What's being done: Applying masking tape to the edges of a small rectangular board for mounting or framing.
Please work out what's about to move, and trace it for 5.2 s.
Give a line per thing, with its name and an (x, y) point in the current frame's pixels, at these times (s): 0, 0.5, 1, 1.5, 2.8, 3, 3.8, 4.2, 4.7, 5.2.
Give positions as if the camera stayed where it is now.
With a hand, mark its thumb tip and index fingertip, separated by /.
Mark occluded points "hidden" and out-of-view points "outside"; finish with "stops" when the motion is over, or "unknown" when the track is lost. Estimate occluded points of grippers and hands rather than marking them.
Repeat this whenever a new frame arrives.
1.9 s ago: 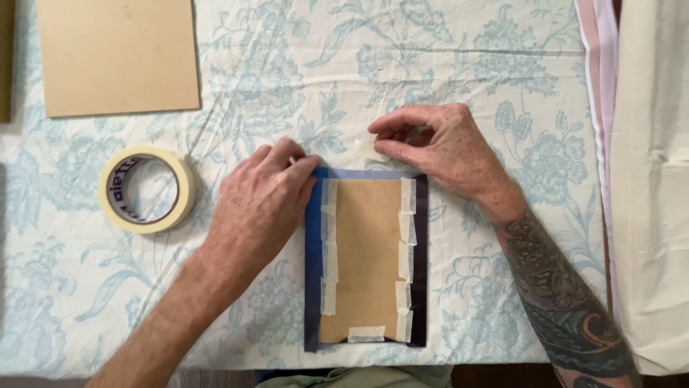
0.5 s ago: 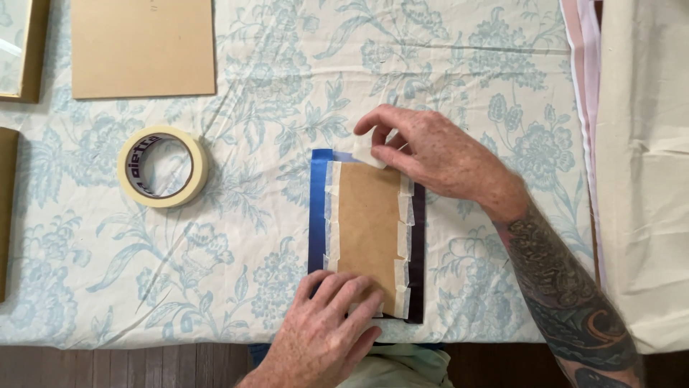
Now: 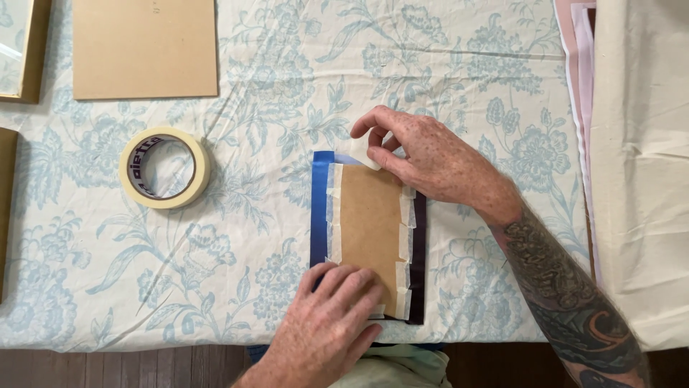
small board wrapped in blue-purple fabric: (368, 239) (369, 253) (371, 253) (366, 273) stops
short strip of masking tape: (364, 152) (379, 173) (364, 171) (357, 184) (370, 164) (375, 173) (364, 171) (362, 176) stops
left hand: (378, 330)/(382, 289) (331, 201)/(320, 171) (364, 320)/(377, 314) (345, 256)/(298, 186) (333, 209)/(324, 198) (334, 206)/(330, 188) (328, 188)/(325, 188) stops
right hand: (371, 149)/(354, 141) (384, 170)/(369, 155) (369, 168)/(355, 160) (363, 180)/(344, 157) (373, 168)/(381, 146) (371, 175)/(373, 158) (373, 173)/(377, 166) (372, 180)/(373, 173) stops

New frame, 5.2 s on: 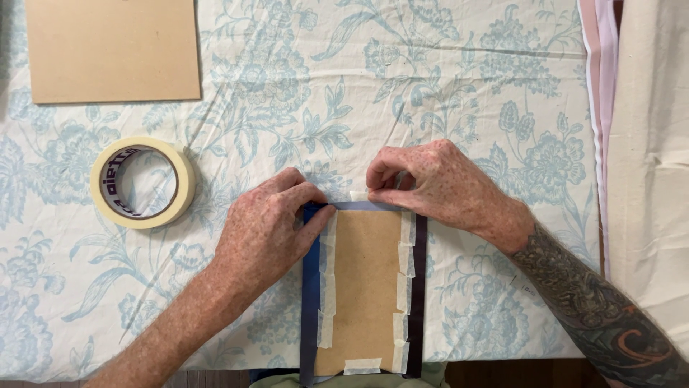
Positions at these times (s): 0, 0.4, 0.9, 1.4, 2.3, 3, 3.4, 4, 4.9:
small board wrapped in blue-purple fabric: (365, 290) (365, 290) (364, 289) (362, 291) (362, 294) (362, 266) stops
short strip of masking tape: (364, 195) (363, 195) (363, 196) (366, 198) (366, 202) (369, 171) (367, 170) (364, 176) (359, 175)
left hand: (326, 204)/(321, 201) (327, 209)/(321, 201) (354, 228)/(356, 213) (352, 227)/(353, 212) (362, 342)/(361, 288) (352, 168)/(354, 158) (350, 179)/(355, 168) (370, 255)/(376, 233) (377, 263)/(380, 226)
right hand: (371, 196)/(375, 190) (372, 196)/(374, 190) (371, 195)/(373, 190) (388, 216)/(379, 208) (421, 305)/(421, 262) (386, 184)/(381, 158) (373, 186)/(369, 178) (366, 182)/(369, 178) (361, 176)/(365, 177)

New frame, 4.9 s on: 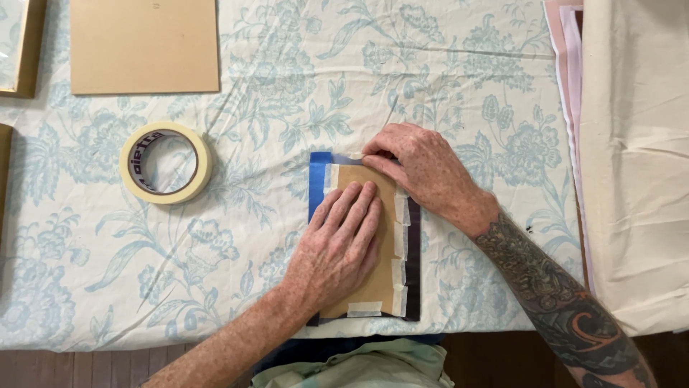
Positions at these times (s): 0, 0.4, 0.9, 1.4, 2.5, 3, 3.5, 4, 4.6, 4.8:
short strip of masking tape: (362, 155) (362, 159) (365, 158) (366, 164) (366, 169) (367, 171) stops
left hand: (379, 234)/(381, 200) (364, 196)/(375, 182) (353, 164)/(356, 163) (350, 162)/(352, 167) (351, 166)/(356, 170) (352, 170)/(356, 173) stops
right hand: (363, 157)/(367, 159) (365, 162)/(367, 160) (368, 165)/(368, 162) (372, 165)/(375, 162) (375, 166)/(379, 169) (374, 166)/(381, 171) (375, 168)/(380, 171) (377, 169)/(380, 173) (376, 175)/(381, 177) (378, 177)/(381, 177)

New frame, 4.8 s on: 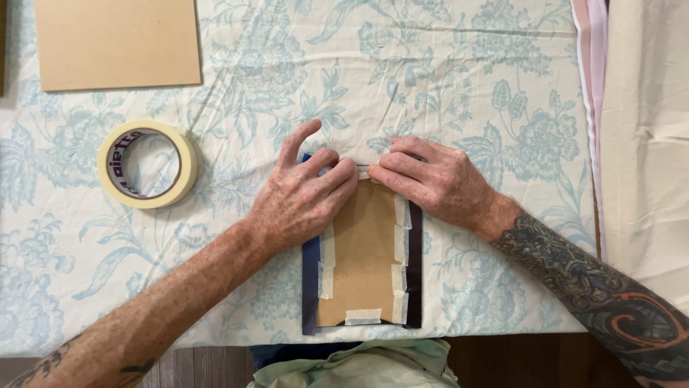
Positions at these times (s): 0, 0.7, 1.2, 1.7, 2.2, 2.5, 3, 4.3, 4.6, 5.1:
small board wrapped in blue-purple fabric: (363, 246) (363, 246) (364, 246) (363, 245) (362, 246) (361, 246) (361, 245) (371, 248) (384, 353) (372, 260)
left hand: (349, 168)/(350, 173) (351, 172)/(348, 179) (341, 184)/(344, 182) (339, 185)/(342, 190) (346, 187)/(349, 190) (347, 184)/(351, 179) (379, 320)/(365, 297) (378, 324)/(387, 321) outside/(418, 307) (313, 280)/(352, 271)
right hand: (374, 174)/(378, 174) (378, 180)/(381, 178) (383, 184)/(386, 179) (371, 184)/(360, 174) (405, 184)/(389, 179) (389, 191)/(381, 175) (401, 178)/(377, 146) (382, 183)/(357, 163) (445, 350)/(401, 342) outside

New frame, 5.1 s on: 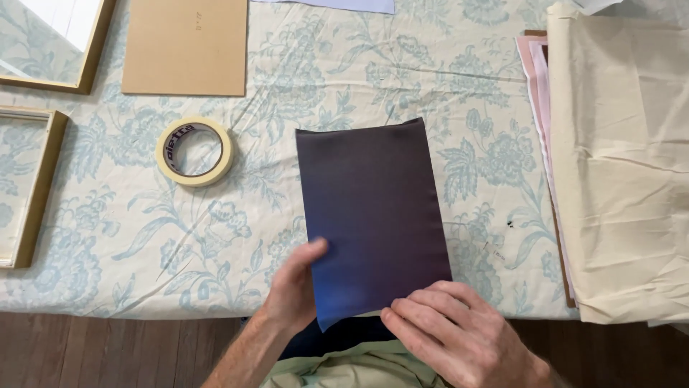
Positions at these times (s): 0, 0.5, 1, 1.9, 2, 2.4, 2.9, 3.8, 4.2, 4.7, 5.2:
small board wrapped in blue-purple fabric: (372, 220) (363, 216) (365, 223) (367, 227) (354, 212) (334, 190) (335, 187) (381, 240) (348, 227) stops
left hand: (323, 243)/(354, 244) (315, 244)/(343, 238) (311, 241)/(338, 245) (309, 236)/(340, 245) (299, 234)/(327, 233) (298, 232)/(307, 203) (309, 228)/(314, 210) (283, 209)/(347, 227) (301, 218)/(301, 213) (300, 208)/(299, 195) (232, 184)/(210, 149)
right hand: (396, 326)/(387, 315) (463, 276)/(457, 280) (442, 252)/(448, 253) (444, 249)/(455, 247) (443, 242)/(453, 226) (422, 270)/(420, 271) (428, 272)/(420, 273) (462, 214)/(439, 212) (390, 213)/(389, 208) (403, 196)/(411, 197) (337, 197)/(333, 182)

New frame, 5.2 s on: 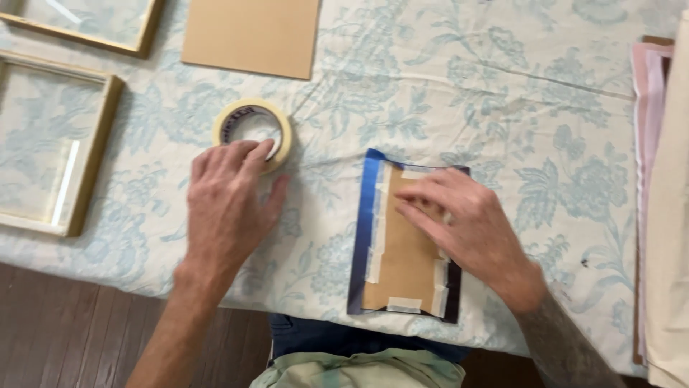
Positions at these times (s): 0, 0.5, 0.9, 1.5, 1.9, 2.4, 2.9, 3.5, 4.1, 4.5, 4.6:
roll of masking tape: (252, 135) (264, 164) (270, 175) (283, 170) (286, 169) (266, 158) (246, 146) (260, 146) stops
short strip of masking tape: hidden hidden hidden (336, 150) (346, 162) (345, 158) (361, 164) (415, 167) (418, 170) (405, 155) (401, 154)
left hand: (288, 179)/(270, 140) (266, 199)/(275, 159) (284, 201)/(290, 142) (320, 172)/(323, 156) (328, 170)/(329, 156) (323, 154)/(321, 157) (292, 140)/(291, 142) (391, 183)/(413, 143) (399, 176)/(411, 166) (388, 149)/(395, 149) (386, 151)/(394, 151)
right hand: (403, 212)/(400, 196) (295, 164)/(292, 134) (302, 157)/(303, 149) (328, 174)/(345, 119) (326, 166)/(326, 147) (329, 153)/(325, 147) (349, 158)/(348, 145) (427, 173)/(417, 136) (428, 171)/(416, 128) (415, 158)/(411, 144) (406, 162)/(408, 151)

